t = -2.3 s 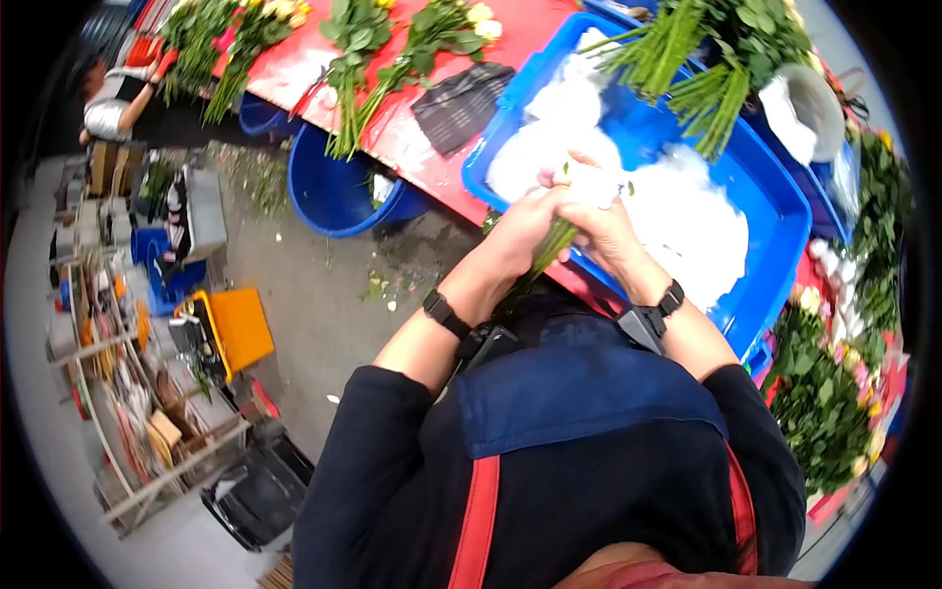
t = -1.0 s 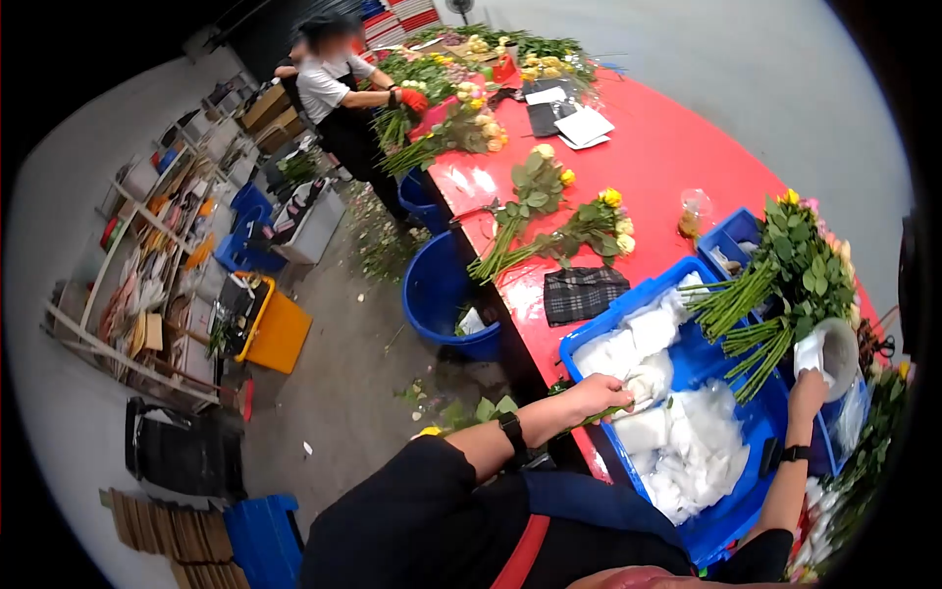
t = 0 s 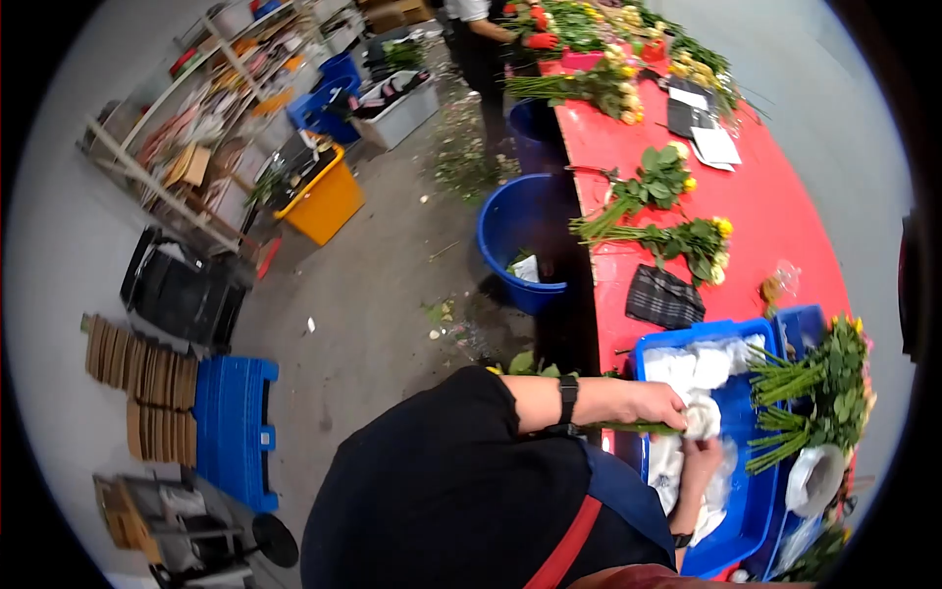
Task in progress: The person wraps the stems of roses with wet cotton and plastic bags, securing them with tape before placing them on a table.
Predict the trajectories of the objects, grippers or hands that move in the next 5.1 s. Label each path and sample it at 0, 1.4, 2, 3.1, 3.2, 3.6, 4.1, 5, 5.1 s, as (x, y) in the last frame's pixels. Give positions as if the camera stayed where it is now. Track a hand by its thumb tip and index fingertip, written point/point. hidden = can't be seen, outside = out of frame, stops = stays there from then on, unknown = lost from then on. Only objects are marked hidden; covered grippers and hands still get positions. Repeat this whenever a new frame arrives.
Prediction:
bunch of yellow, cream and pink roses: (545, 377) (499, 315) (509, 306) (582, 501) (577, 525) (563, 573) (553, 575) (552, 463) (552, 460)
wad of wet white cotton: (701, 417) (677, 331) (684, 313) (631, 544) (605, 575) outside outside outside outside
small clear plastic bag: (706, 446) (669, 336) (673, 316) (627, 543) (602, 572) outside outside outside outside
left hand: (686, 426)/(681, 431) (646, 336)/(643, 321) (636, 333)/(633, 335) (597, 545)/(603, 531) (580, 569)/(581, 555) outside outside (552, 584)/(559, 573) (562, 579)/(566, 569)
right hand: (685, 436)/(690, 431) (647, 353)/(649, 357) (601, 337)/(599, 338) outside/(608, 588) outside outside outside outside/(606, 582) (596, 582)/(602, 575)

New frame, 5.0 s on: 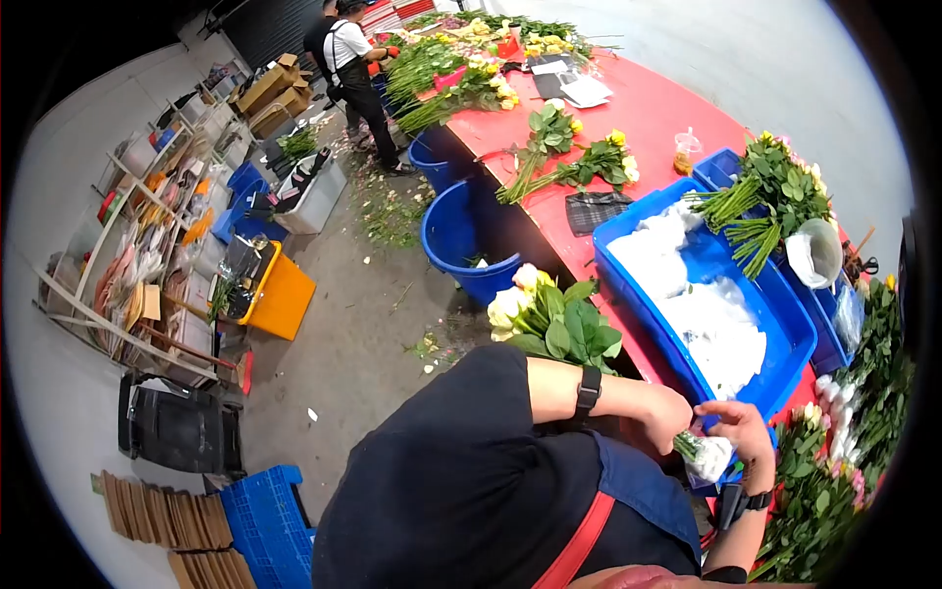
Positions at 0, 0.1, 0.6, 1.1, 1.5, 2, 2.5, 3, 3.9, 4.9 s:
bunch of yellow, cream and pink roses: (577, 333) (576, 334) (612, 288) (816, 436) (789, 501) (800, 485) hidden hidden hidden hidden
bunch of yellow and cream roses: (584, 168) (584, 168) (584, 168) (584, 168) (584, 168) (584, 168) (596, 159) (592, 144) (605, 277) (621, 276)
wad of wet white cotton: (712, 458) (721, 437) (718, 508) (710, 554) (703, 580) hidden hidden hidden hidden hidden
small clear plastic bag: (706, 455) (715, 435) (716, 504) (711, 552) (705, 579) hidden hidden hidden hidden hidden
left hand: (659, 448)/(657, 438) (664, 437)/(660, 430) (694, 391)/(692, 387) (742, 519)/(757, 521) (698, 423)/(714, 416) (576, 211)/(573, 210) (563, 184)/(555, 180) (603, 158)/(604, 165) (639, 280)/(625, 282) (664, 266)/(660, 269)
right hand: (712, 431)/(704, 411) (698, 432)/(696, 422) (724, 408)/(740, 390) (733, 536)/(739, 536) (727, 545)/(726, 553) (750, 501)/(768, 506) (687, 357)/(704, 343) (576, 211)/(592, 217) (675, 287)/(674, 287) (696, 283)/(690, 278)

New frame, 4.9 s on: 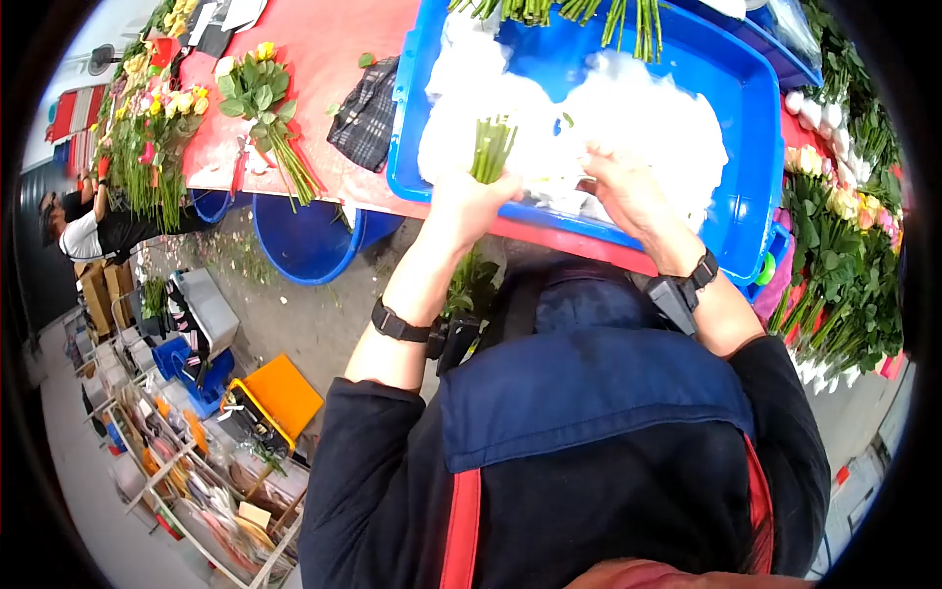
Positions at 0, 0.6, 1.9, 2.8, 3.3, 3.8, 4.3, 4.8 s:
bunch of yellow and cream roses: (471, 274) (443, 307) (535, 295) (463, 301) (361, 361) (332, 351) (345, 314) (422, 342)
wad of wet white cotton: (592, 165) (599, 108) (558, 152) (512, 161) (487, 182) (462, 206) (412, 155) (524, 141)
small clear plastic bag: hidden hidden hidden (592, 152) (537, 169) (468, 204) (421, 188) (515, 177)
left hand: (515, 180)/(512, 181) (526, 205)/(512, 210) (548, 176)/(555, 190) (508, 175)/(514, 180) (471, 199)/(488, 203) (453, 227)/(450, 212) (398, 180)/(406, 170) (489, 234)/(493, 202)
right hand: (582, 160)/(566, 150) (578, 163)/(585, 112) (586, 140)/(573, 123) (601, 157)/(607, 152) (549, 186)/(544, 183) (473, 178)/(480, 182) (393, 288)/(396, 270) (519, 274)/(521, 241)

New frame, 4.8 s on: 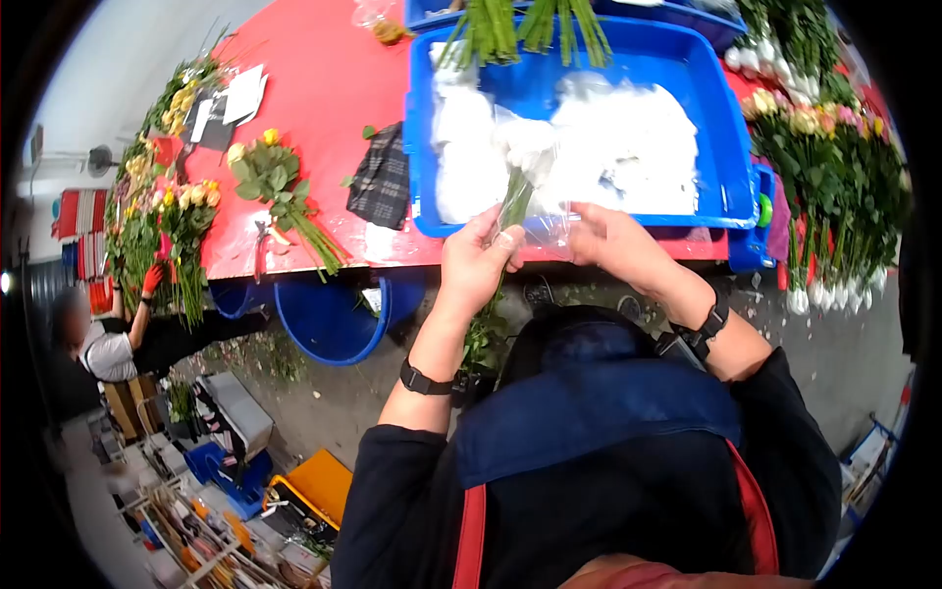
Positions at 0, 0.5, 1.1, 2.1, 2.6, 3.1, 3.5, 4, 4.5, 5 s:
bunch of yellow and cream roses: (487, 321) (641, 341) (728, 341) (718, 370) (738, 395) (801, 287) (864, 190) (820, 196) hidden hidden
wad of wet white cotton: (528, 146) (723, 235) (800, 283) (792, 302) (787, 313) (819, 315) (835, 315) hidden hidden hidden
small clear plastic bag: (530, 174) (719, 240) (795, 286) (787, 305) (781, 316) (817, 314) (835, 313) hidden hidden hidden
left hand: (521, 230)/(516, 206) (714, 281)/(699, 266) (778, 316)/(764, 319) (756, 317)/(738, 308) (775, 353)/(759, 349) (802, 319)/(798, 305) (848, 324)/(861, 315) (541, 260)/(531, 254) (320, 223)/(307, 242) (320, 211)/(321, 209)
right hand: (557, 248)/(549, 228) (693, 319)/(685, 307) (780, 323)/(778, 320) (790, 316)/(777, 324) (771, 334)/(769, 325) (832, 332)/(846, 312) (831, 289)/(837, 286) (818, 262)/(824, 269) (719, 223)/(724, 194) (366, 245)/(374, 222)

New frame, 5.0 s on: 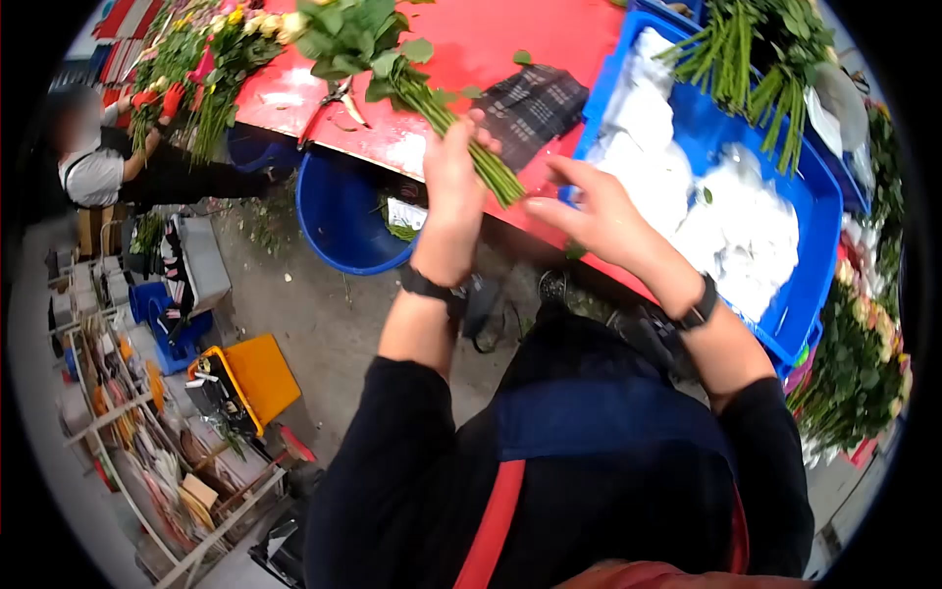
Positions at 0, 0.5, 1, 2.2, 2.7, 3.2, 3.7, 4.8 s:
bunch of cream and yellow roses with broad leaves: (391, 71) (529, 292) (606, 363) (702, 344) (710, 355) (708, 346) (670, 328) (686, 330)
wad of wet white cotton: hidden hidden (647, 208) (754, 253) (768, 257) (755, 237) (727, 194) (728, 228)
left hand: (469, 119)/(469, 115) (597, 343)/(624, 287) (642, 282)/(630, 302) (745, 249)/(745, 271) (745, 253)/(749, 285) (738, 243)/(738, 271) (720, 205)/(721, 224) (725, 235)/(717, 250)
right hand: (536, 203)/(547, 178) (624, 357)/(634, 350) (655, 232)/(650, 222) (757, 267)/(746, 233) (765, 269)/(753, 240) (758, 248)/(740, 245) (767, 247)/(774, 231) (753, 300)/(755, 299)

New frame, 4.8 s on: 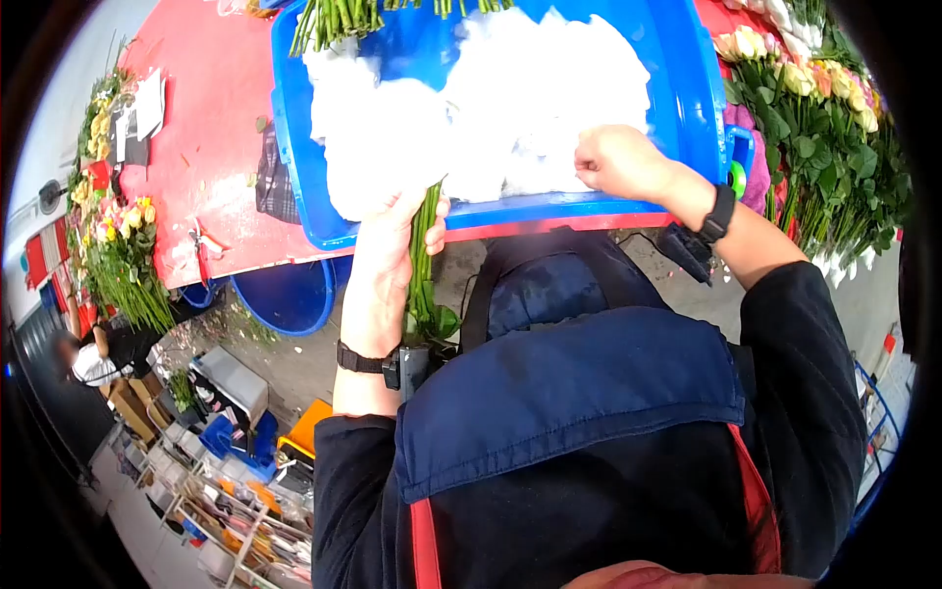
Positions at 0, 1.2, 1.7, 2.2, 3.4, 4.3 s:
bunch of cream and yellow roses with broad leaves: (424, 306) (410, 317) (416, 313) (430, 304) (389, 341) (378, 364)
wad of wet white cotton: (424, 159) (390, 168) (415, 145) (417, 139) (364, 201) (376, 228)
small clear plastic bag: hidden hidden hidden hidden (510, 122) (399, 230)
left hand: (416, 175)/(433, 189) (386, 191)/(420, 193) (406, 176)/(439, 194) (422, 182)/(441, 198) (374, 224)/(390, 238) (371, 264)/(393, 251)
right hand: (583, 173)/(590, 168) (403, 173)/(380, 125) (396, 183)/(381, 130) (390, 178)/(384, 173) (510, 117)/(517, 113) (413, 238)/(425, 233)

